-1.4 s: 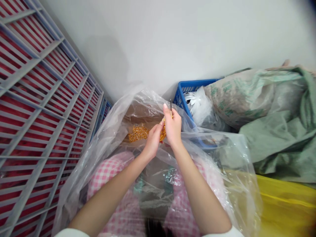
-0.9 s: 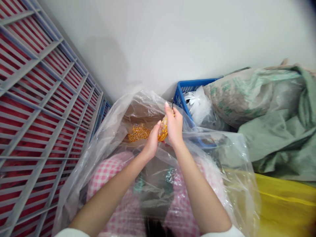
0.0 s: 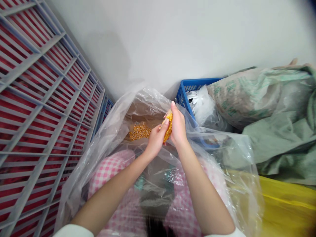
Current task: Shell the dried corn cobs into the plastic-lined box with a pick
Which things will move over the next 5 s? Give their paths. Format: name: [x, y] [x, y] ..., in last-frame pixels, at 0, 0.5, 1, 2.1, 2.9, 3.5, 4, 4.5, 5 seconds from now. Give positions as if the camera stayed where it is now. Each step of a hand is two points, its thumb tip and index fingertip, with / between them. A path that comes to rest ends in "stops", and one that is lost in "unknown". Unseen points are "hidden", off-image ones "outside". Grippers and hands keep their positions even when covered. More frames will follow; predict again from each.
left hand: [167, 121]/[169, 132] [167, 122]/[169, 132] [169, 121]/[169, 134] [165, 121]/[171, 133] [167, 120]/[173, 130] [173, 127]/[167, 136] [176, 132]/[168, 136] [166, 120]/[169, 134] [168, 125]/[168, 138]
right hand: [174, 104]/[168, 115] [176, 103]/[170, 115] [176, 103]/[169, 115] [176, 103]/[171, 115] [176, 103]/[171, 114] [185, 105]/[179, 113] [185, 104]/[180, 113] stops

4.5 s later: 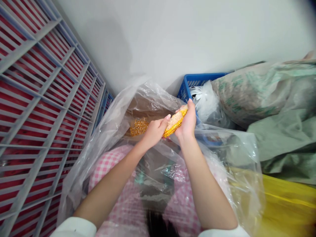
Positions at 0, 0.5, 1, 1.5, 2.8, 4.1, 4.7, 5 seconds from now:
dried yellow corn cob: [175, 122] [175, 122] [175, 120] hidden [176, 119] [173, 119] [170, 117] [168, 124]
left hand: [169, 115]/[171, 130] [171, 120]/[170, 134] [174, 125]/[164, 132] [164, 114]/[164, 127] [176, 128]/[171, 123] [175, 124]/[169, 129] [170, 117]/[167, 124] [169, 116]/[169, 127]

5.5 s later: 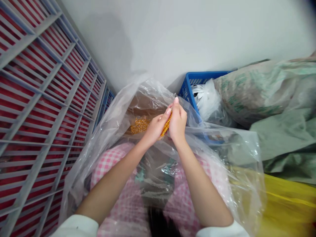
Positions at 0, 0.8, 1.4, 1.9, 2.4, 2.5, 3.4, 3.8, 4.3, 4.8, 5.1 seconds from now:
dried yellow corn cob: [167, 124] [169, 124] [169, 124] [166, 123] [166, 124] [166, 123] [147, 114] [141, 111] stops
green-handled metal pick: [175, 96] [176, 97] [174, 99] [172, 101] [171, 100] [175, 99] [166, 107] [150, 118] stops
left hand: [169, 110]/[175, 119] [170, 112]/[177, 115] [165, 111]/[174, 111] [165, 112]/[173, 111] [162, 113]/[170, 113] [160, 112]/[169, 115] [133, 97]/[146, 105] [131, 98]/[141, 107] [133, 98]/[141, 106] [134, 99]/[142, 108] [134, 99]/[142, 109]
right hand: [178, 100]/[167, 112] [181, 99]/[169, 112] [179, 98]/[168, 112] [178, 99]/[165, 112] [178, 100]/[164, 111] [180, 100]/[166, 109] [160, 105]/[160, 114] [142, 119]/[145, 119] [144, 118]/[146, 121] [146, 118]/[146, 121] [144, 117]/[146, 123]

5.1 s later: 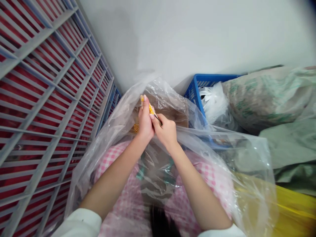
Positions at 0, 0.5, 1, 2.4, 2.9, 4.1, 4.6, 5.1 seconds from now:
dried yellow corn cob: [150, 110] [152, 110] [146, 113] [164, 106] [163, 108] [159, 111] [156, 114] [155, 116]
left hand: [144, 97]/[151, 107] [153, 95]/[150, 99] [145, 96]/[144, 105] unknown
right hand: [152, 116]/[153, 122] [150, 116]/[156, 123] [146, 121]/[151, 129] [170, 106]/[163, 118] [167, 107]/[164, 123] [163, 110]/[160, 125] [161, 113]/[158, 126] [159, 114]/[160, 128]

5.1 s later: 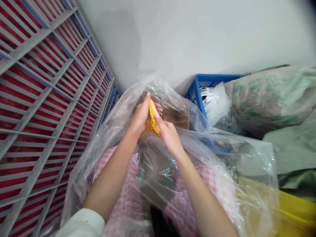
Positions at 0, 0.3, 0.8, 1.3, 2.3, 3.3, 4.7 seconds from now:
dried yellow corn cob: [153, 117] [154, 115] [169, 106] [184, 115] [187, 120] [187, 120] [156, 102]
green-handled metal pick: hidden hidden hidden [197, 104] [209, 110] hidden [175, 114]
left hand: [148, 93]/[158, 106] [148, 98]/[158, 104] [165, 105]/[173, 114] [178, 120]/[179, 127] [173, 116]/[175, 116] [178, 117]/[180, 128] [149, 100]/[156, 110]
right hand: [157, 116]/[159, 130] [159, 114]/[156, 128] [170, 110]/[161, 123] [183, 102]/[178, 109] [198, 104]/[194, 110] [201, 105]/[191, 111] [169, 111]/[166, 120]

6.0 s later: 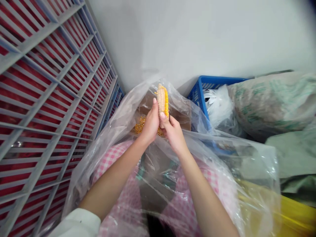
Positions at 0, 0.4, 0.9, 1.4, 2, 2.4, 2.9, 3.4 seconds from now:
dried yellow corn cob: [162, 105] [161, 109] [159, 113] stops
right hand: [162, 115]/[156, 117] [165, 119]/[161, 128] [166, 122]/[161, 125] [164, 126]/[160, 126] [166, 126]/[162, 127] [167, 123]/[161, 127] stops

